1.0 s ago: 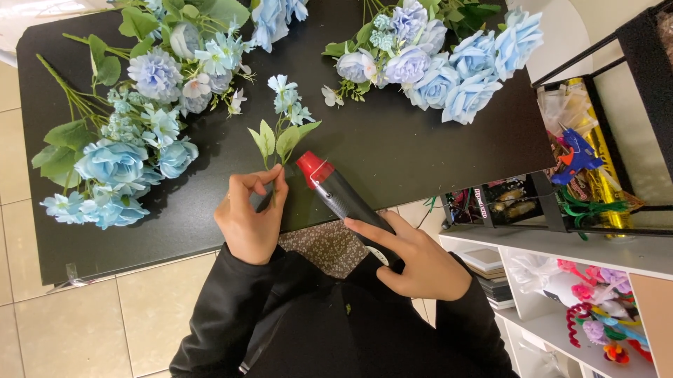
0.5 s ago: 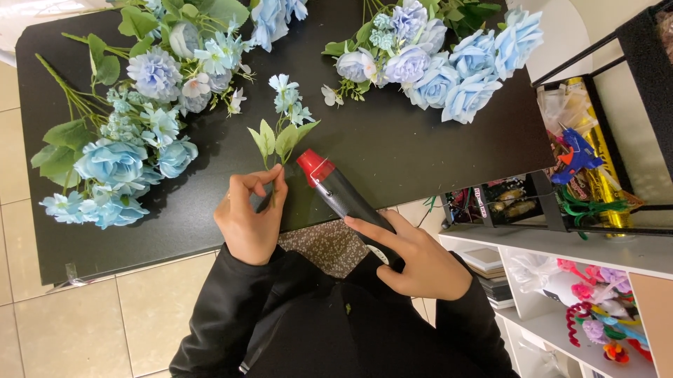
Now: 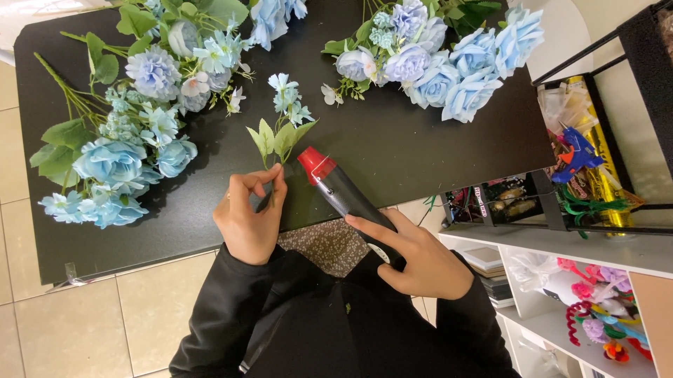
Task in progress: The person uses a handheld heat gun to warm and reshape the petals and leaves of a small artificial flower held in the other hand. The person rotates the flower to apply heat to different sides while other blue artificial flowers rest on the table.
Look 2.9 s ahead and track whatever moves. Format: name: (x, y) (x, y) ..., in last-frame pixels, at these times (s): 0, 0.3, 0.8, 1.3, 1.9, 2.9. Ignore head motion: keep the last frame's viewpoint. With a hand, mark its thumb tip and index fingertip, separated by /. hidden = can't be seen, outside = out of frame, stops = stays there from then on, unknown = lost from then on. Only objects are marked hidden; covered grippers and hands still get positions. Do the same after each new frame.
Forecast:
black heat gun with red nozzle: (348, 201) (348, 200) (349, 199) (397, 171) (359, 217) (373, 224)
left hand: (276, 173)/(264, 199) (275, 173)/(265, 200) (274, 173)/(264, 201) (275, 172)/(247, 196) (249, 158)/(225, 175) (266, 167)/(243, 165)
right hand: (391, 263)/(351, 224) (391, 263)/(353, 223) (390, 263)/(353, 223) (410, 239)/(392, 185) (400, 274)/(365, 235) (415, 280)/(377, 237)

